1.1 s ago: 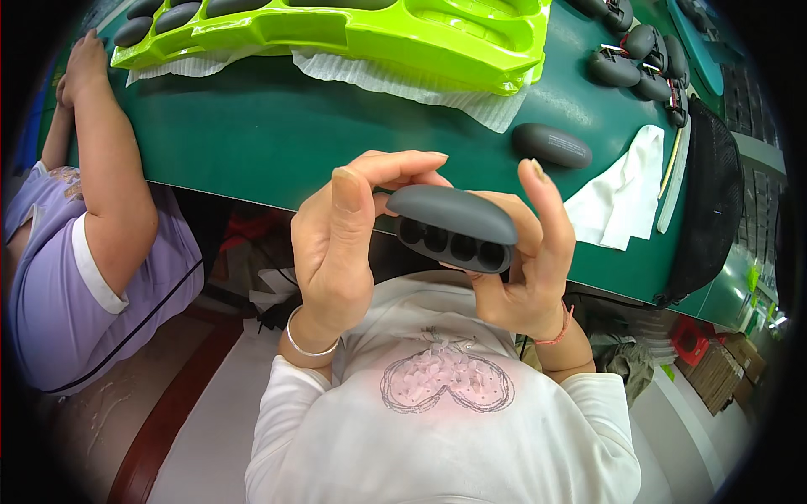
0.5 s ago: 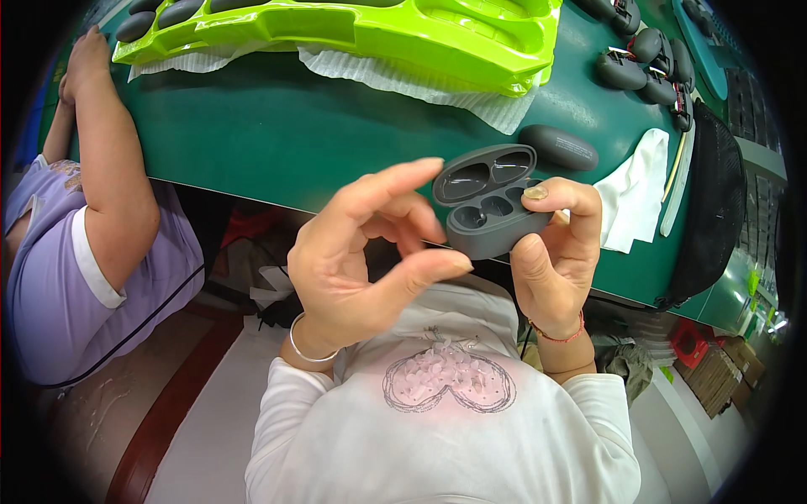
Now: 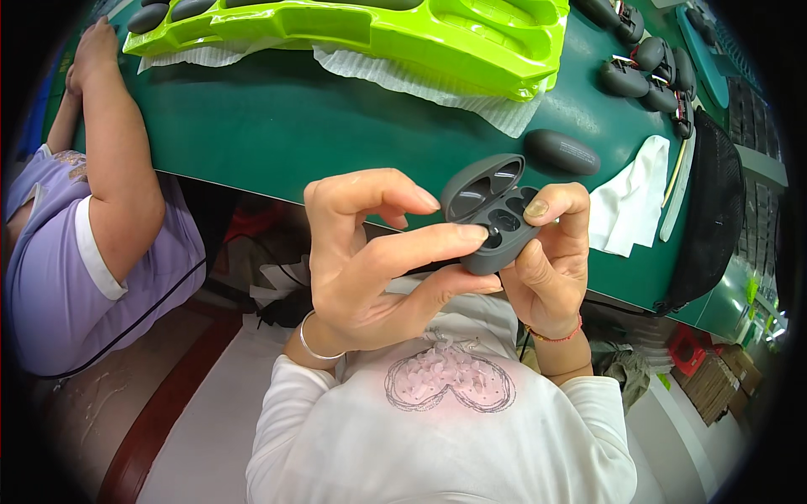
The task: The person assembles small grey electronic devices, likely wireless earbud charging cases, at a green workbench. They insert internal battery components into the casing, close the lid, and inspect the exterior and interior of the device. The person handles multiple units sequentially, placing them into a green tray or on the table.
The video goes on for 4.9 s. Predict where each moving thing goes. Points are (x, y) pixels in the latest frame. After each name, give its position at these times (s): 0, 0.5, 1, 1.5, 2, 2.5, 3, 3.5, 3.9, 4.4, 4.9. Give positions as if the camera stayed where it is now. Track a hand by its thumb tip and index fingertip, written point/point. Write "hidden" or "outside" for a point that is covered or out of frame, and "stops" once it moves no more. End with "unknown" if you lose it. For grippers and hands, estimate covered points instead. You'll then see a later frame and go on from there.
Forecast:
grey earbud charging case: (494, 217) (492, 212) (469, 244) (476, 261) (484, 261) (481, 246) (492, 232) (497, 228) (498, 218) (441, 156) (445, 129)
grey earbud case shell: (561, 152) (561, 152) (561, 152) (561, 152) (561, 152) (561, 152) (561, 152) (561, 152) (561, 152) (561, 152) (580, 162)
left hand: (492, 289)/(465, 232) (486, 278)/(465, 236) (413, 253)/(410, 171) (403, 231)/(431, 213) (417, 229)/(435, 212) (373, 229)/(419, 179) (216, 295)/(333, 121) (310, 231)/(364, 137) (426, 237)/(430, 164) (423, 167)/(402, 109) (391, 156)/(391, 113)
right hand: (531, 262)/(532, 212) (521, 262)/(524, 227) (473, 302)/(496, 248) (462, 353)/(500, 258) (459, 342)/(573, 179) (467, 322)/(555, 165) (483, 272)/(550, 150) (514, 264)/(531, 147) (530, 241)/(510, 142) (545, 196)/(569, 149) (577, 186)/(582, 145)

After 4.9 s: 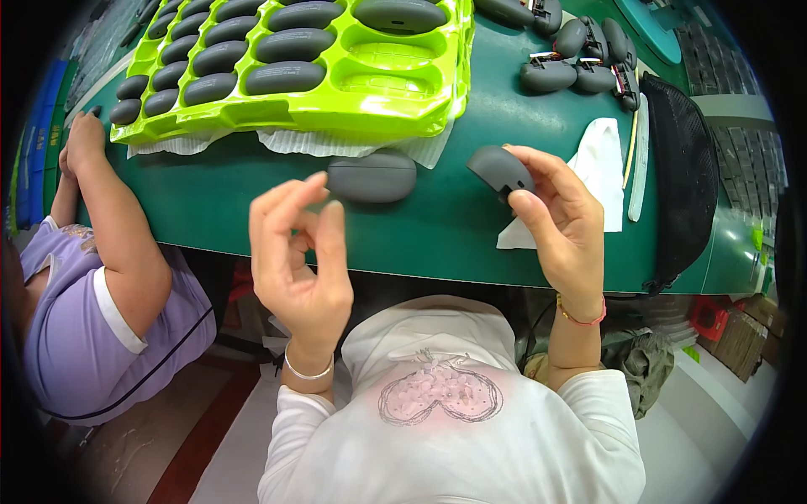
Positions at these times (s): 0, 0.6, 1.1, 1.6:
grey earbud case shell: (501, 173) (482, 190) stops
grey earbud case insert with lid and battery: (547, 76) (547, 76) (554, 71) (462, 261)
left hand: (334, 210)/(322, 177) (460, 211)/(462, 170) (438, 231)/(448, 201) (440, 276)/(430, 224)
right hand: (509, 195)/(508, 154) (529, 162)/(533, 118) (554, 92)/(550, 52) (467, 301)/(471, 206)

